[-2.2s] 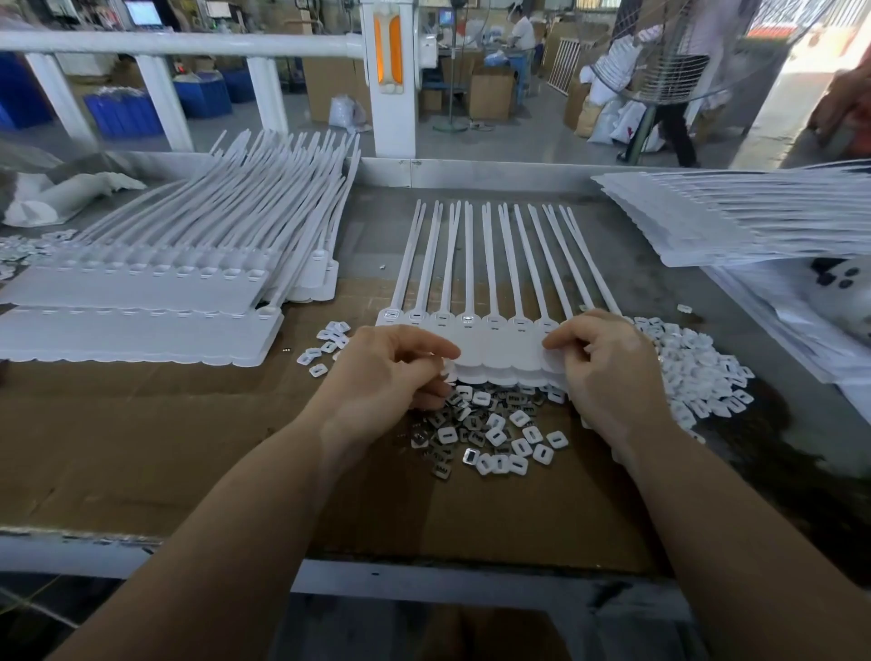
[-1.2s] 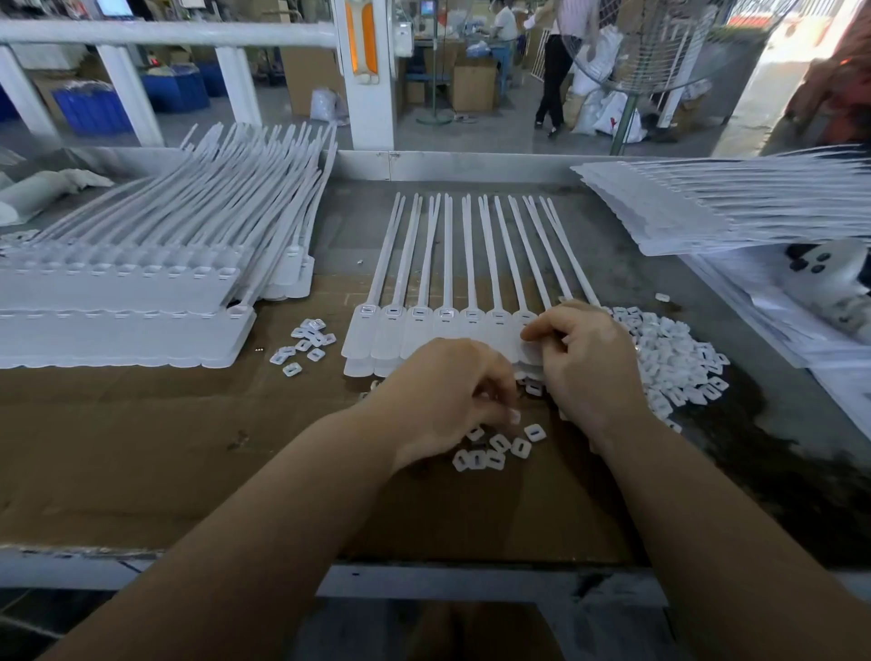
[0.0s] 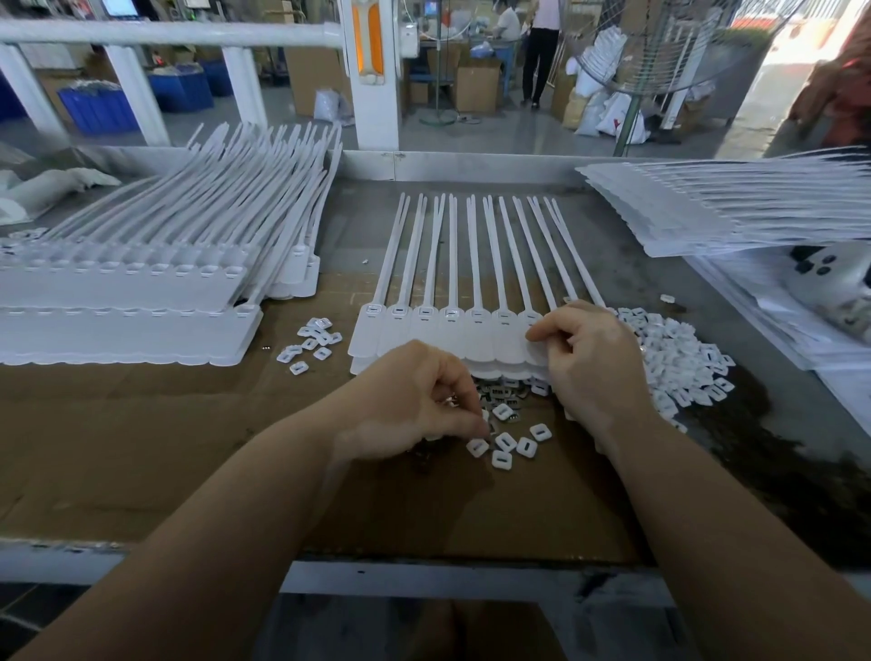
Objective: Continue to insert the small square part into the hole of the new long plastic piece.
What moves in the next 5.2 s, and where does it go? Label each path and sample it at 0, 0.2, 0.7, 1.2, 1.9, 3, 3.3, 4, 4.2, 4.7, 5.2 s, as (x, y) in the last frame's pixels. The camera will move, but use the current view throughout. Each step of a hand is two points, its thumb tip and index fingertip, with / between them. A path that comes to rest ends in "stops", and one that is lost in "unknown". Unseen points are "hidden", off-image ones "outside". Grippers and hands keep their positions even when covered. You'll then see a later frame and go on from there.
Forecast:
small white square plastic cap: hidden (480, 427) (480, 427) (480, 427) (480, 427) (480, 427) (481, 424) (483, 418) (497, 421) stops
left hand: (497, 429)/(483, 424) (473, 345)/(472, 364) (513, 401)/(508, 393) (519, 370)/(521, 367) (487, 392)/(479, 380) (496, 396)/(507, 405) (494, 448)/(510, 438) (490, 403)/(494, 398) (496, 406)/(504, 401) (495, 416)/(494, 409) (440, 357)/(440, 349)

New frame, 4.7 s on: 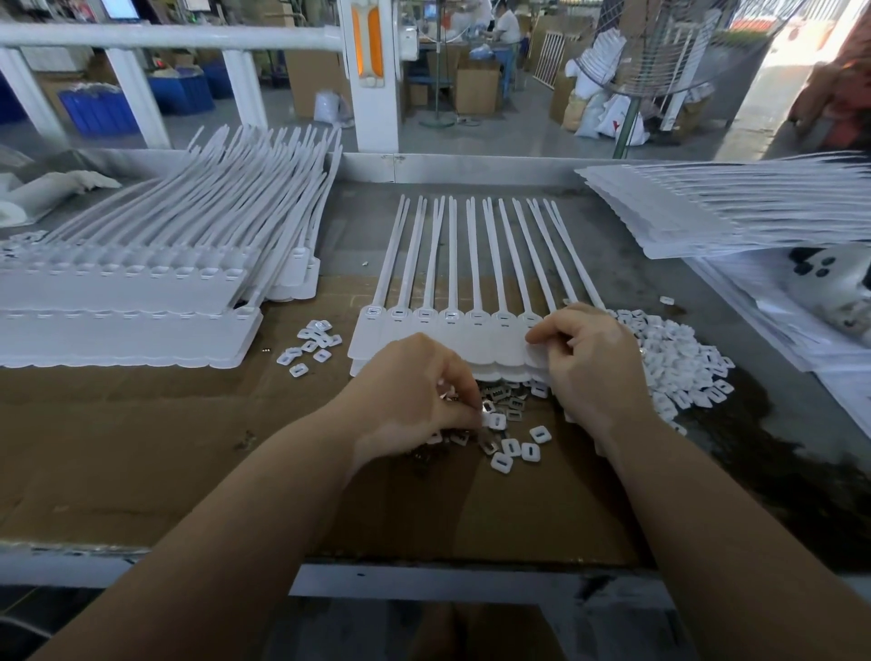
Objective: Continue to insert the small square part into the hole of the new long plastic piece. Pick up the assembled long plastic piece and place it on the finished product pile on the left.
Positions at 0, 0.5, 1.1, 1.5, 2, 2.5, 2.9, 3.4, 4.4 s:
left hand: (495, 418)/(494, 412) (440, 359)/(440, 352) (519, 411)/(523, 404) (454, 330)/(453, 338) (317, 302)/(323, 315) (322, 315)/(319, 314) (381, 330)/(386, 325) (454, 414)/(461, 402) (253, 285)/(232, 263)

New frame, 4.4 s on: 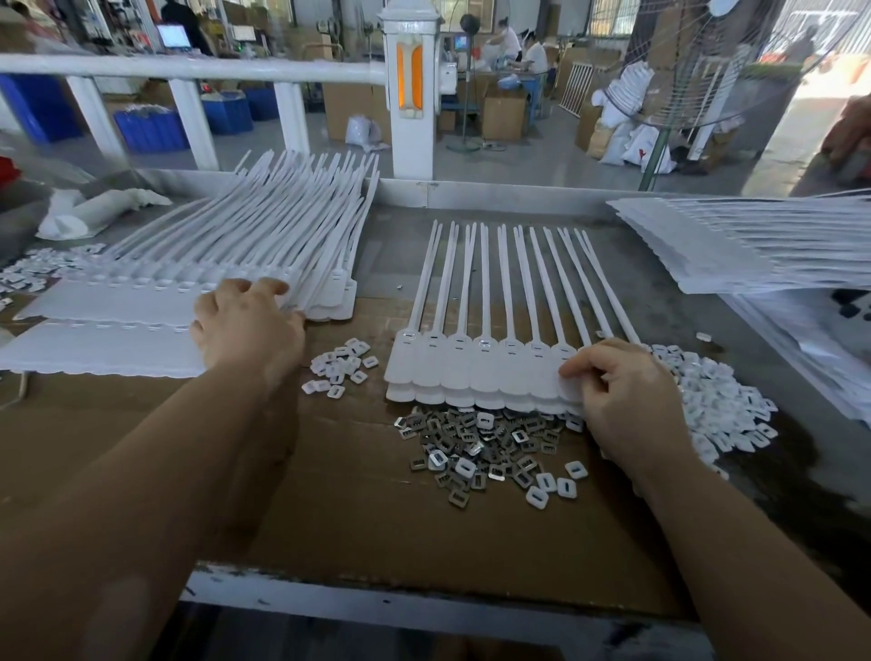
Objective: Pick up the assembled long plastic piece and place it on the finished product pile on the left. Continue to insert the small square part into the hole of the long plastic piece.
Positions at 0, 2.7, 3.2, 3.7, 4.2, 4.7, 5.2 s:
strip of white plastic seal ties: (188, 270) hidden hidden (260, 210) (434, 257) (473, 306) (507, 317)
right hand: (590, 370)/(564, 372) (590, 366)/(563, 370) (588, 366)/(564, 370) (590, 368)/(566, 371) (593, 346)/(572, 334) (625, 325)/(615, 315) (662, 329)/(643, 318)

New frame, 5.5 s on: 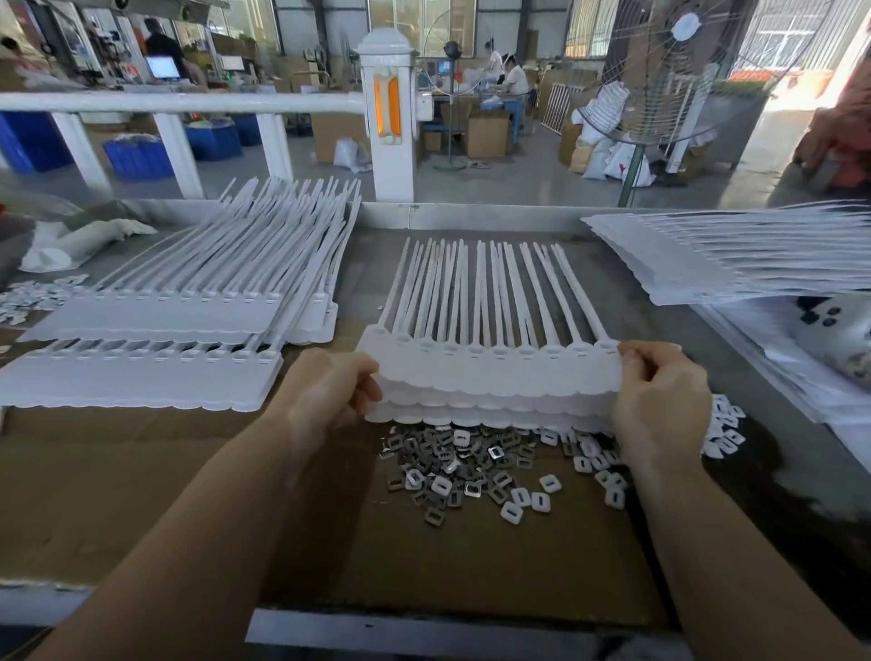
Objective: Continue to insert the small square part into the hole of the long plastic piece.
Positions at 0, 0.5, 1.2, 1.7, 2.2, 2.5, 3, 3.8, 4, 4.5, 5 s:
left hand: (373, 363)/(378, 399) (350, 355)/(352, 390) (371, 339)/(377, 329) (364, 347)/(376, 333) (368, 355)/(382, 340) (365, 358)/(383, 336) (379, 356)/(393, 342) (409, 353)/(407, 338) (430, 362)/(428, 354) (472, 441)/(480, 423) (444, 388)/(450, 376)
right hand: (639, 349)/(625, 341) (626, 362)/(615, 353) (516, 396)/(514, 360) (527, 396)/(522, 386) (521, 391)/(516, 375) (513, 396)/(510, 370) (532, 374)/(527, 379) (477, 432)/(473, 367) (481, 380)/(483, 364) (490, 364)/(487, 364) (493, 367)/(483, 364)

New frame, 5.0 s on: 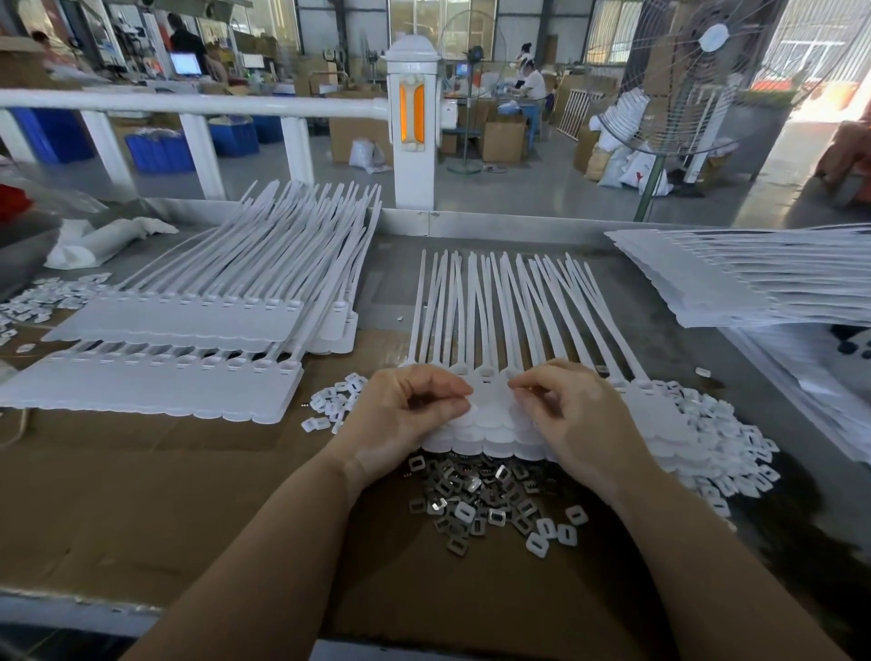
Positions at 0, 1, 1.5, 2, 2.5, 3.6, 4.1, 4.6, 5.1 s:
small square metal clip: hidden hidden hidden hidden (456, 468) (490, 432) (419, 353) (400, 357) (409, 362)
left hand: (468, 408)/(474, 397) (392, 359)/(408, 351) (371, 365)/(377, 358) (465, 445)/(475, 438) (457, 467)/(468, 463) (487, 437)/(494, 430) (412, 346)/(417, 346) (397, 355)/(397, 349) (412, 353)/(412, 358)
right hand: (517, 388)/(507, 384) (510, 391)/(494, 384) (530, 389)/(516, 380) stops

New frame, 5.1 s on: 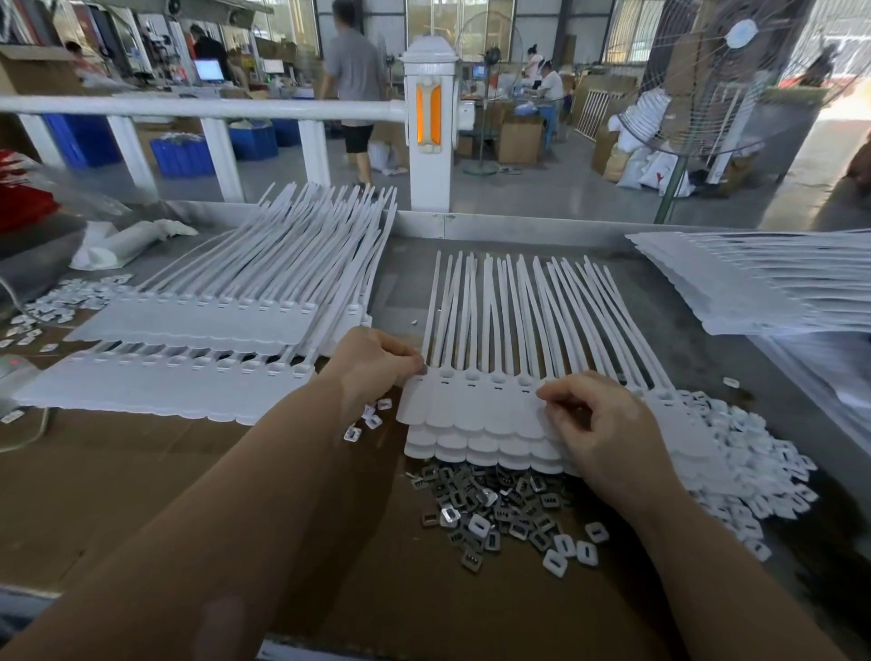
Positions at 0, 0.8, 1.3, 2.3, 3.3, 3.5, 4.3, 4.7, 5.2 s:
left hand: (426, 358)/(426, 363) (386, 359)/(422, 360) (396, 355)/(419, 356) (551, 484)/(549, 472) (574, 476)/(577, 469) (522, 408)/(533, 418) (538, 485)/(549, 476) (558, 504)/(571, 500) (452, 380)/(460, 378)

